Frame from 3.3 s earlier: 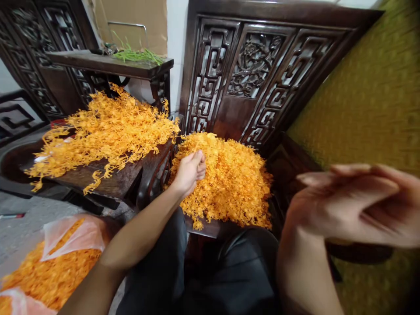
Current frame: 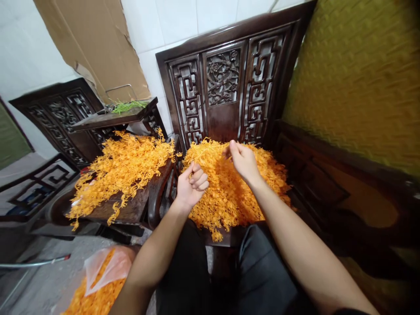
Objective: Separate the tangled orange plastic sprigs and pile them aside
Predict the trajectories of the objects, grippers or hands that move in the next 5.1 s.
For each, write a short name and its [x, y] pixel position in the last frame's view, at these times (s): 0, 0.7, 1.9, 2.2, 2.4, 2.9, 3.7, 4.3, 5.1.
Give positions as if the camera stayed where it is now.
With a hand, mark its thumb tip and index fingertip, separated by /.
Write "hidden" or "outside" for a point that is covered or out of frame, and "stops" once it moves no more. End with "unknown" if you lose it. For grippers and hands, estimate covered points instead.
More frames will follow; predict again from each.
orange plastic sprig: [202, 159] [219, 162] [198, 154] [208, 158] [217, 162] [224, 170] [207, 158] [208, 162] [205, 157]
left hand: [195, 162]/[193, 172] [215, 171]/[215, 180] unknown
right hand: [230, 142]/[221, 152] [228, 134]/[225, 151] [203, 163]/[201, 154] [229, 142]/[229, 148] [235, 145]/[236, 143] [232, 144]/[230, 150] [222, 151]/[214, 146] [241, 143]/[236, 141] [228, 157]/[221, 147]

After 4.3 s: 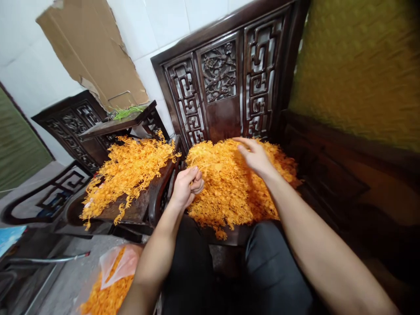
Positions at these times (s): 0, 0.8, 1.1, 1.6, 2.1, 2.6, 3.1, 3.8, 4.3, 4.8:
orange plastic sprig: [202, 161] [201, 157] [190, 157] [197, 165] [219, 186] [216, 180] [212, 189] [200, 176] [197, 183] [205, 185]
left hand: [197, 167]/[196, 180] [189, 163]/[188, 175] [187, 163]/[186, 176] [188, 164]/[185, 175] [212, 181]/[207, 195] [215, 190]/[204, 201] [210, 190]/[203, 203] [208, 175]/[199, 176] [207, 183]/[194, 183] [214, 185]/[201, 185]
right hand: [239, 139]/[235, 137] [225, 154]/[218, 145] [241, 149]/[234, 146] [209, 170]/[207, 161] [229, 146]/[224, 136] [210, 161]/[233, 169] [225, 151]/[227, 150] [201, 173]/[204, 171] [230, 154]/[225, 151] [226, 154]/[223, 154]

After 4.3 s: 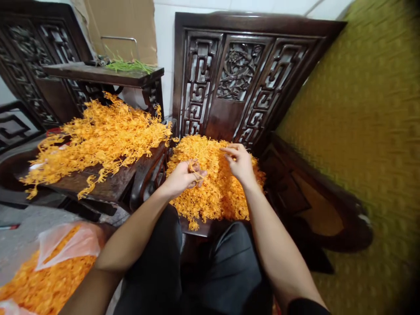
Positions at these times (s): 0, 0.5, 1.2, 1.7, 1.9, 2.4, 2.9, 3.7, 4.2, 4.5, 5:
orange plastic sprig: [199, 172] [204, 176] [215, 176] [209, 177] [206, 180] [207, 179] [194, 128] [213, 165] [203, 173] [182, 169] [180, 163]
left hand: [211, 176]/[194, 172] [213, 179]/[198, 176] [208, 187]/[202, 185] [202, 188]/[197, 190] [199, 186]/[196, 189] [196, 184]/[194, 188] [197, 179]/[192, 181] [221, 170]/[213, 168] [210, 171]/[204, 178] [191, 158]/[187, 169] [184, 149]/[188, 161]
right hand: [229, 154]/[224, 150] [226, 153]/[222, 152] [222, 146]/[226, 150] [236, 156]/[234, 149] [219, 167]/[219, 166] [233, 156]/[234, 154] [257, 144]/[258, 143] [217, 152]/[219, 151] [240, 146]/[242, 146] [236, 159]/[235, 160] [205, 170]/[203, 170]

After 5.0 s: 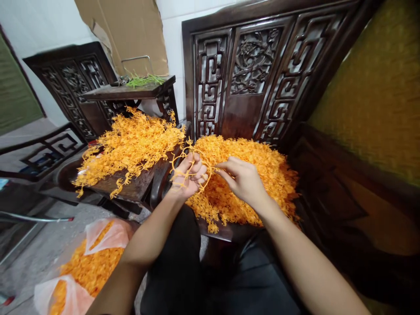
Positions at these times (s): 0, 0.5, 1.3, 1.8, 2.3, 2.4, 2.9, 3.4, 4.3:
orange plastic sprig: [191, 165] [210, 168] [192, 170] [182, 169] [182, 171] [183, 172] [182, 172] [184, 172] [217, 240]
left hand: [193, 151]/[199, 163] [219, 165]/[221, 160] [216, 164]/[202, 165] [223, 165]/[209, 167] [231, 177]/[221, 176] [231, 178]/[221, 178] [230, 181]/[220, 181] [230, 182]/[221, 183] [250, 251]/[244, 235]
right hand: [217, 171]/[215, 171] [216, 173]/[217, 177] [209, 187]/[210, 189] [227, 248]/[237, 255] [252, 142]/[251, 151] [247, 144]/[242, 149] [245, 147]/[246, 140] [250, 145]/[251, 145] [251, 211]/[236, 206]

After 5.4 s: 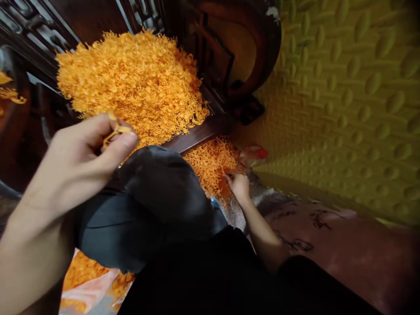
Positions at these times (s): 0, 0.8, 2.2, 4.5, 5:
right hand: [223, 172]/[224, 175] [207, 166]/[201, 162] [117, 126]/[102, 97] unknown

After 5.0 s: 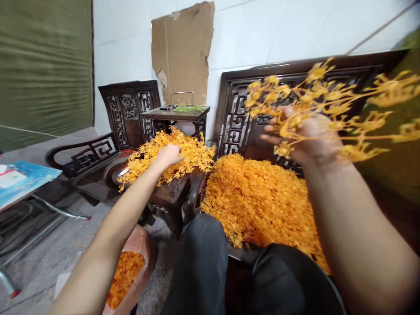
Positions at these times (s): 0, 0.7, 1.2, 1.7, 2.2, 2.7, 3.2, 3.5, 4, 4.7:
branched orange plastic sprig with florets: [322, 109] [294, 180] [317, 197] [297, 199] [311, 206] [371, 207] [363, 206] [360, 202] [335, 193] [365, 215]
left hand: [185, 157]/[182, 155] [266, 170]/[274, 164] [251, 172]/[264, 175] [288, 203]/[281, 194] [260, 195]/[274, 200] [274, 191]/[264, 193] [297, 206]/[280, 187] [294, 197]/[288, 190] [303, 180]/[290, 208] [279, 206]/[277, 206]
right hand: [285, 106]/[281, 113] [295, 184]/[285, 172] [315, 181]/[308, 192] [297, 198]/[310, 203] [294, 205]/[289, 202] [302, 194]/[296, 187] [298, 196]/[293, 196] [299, 187]/[293, 187] [298, 194]/[292, 186] [324, 201]/[301, 195]

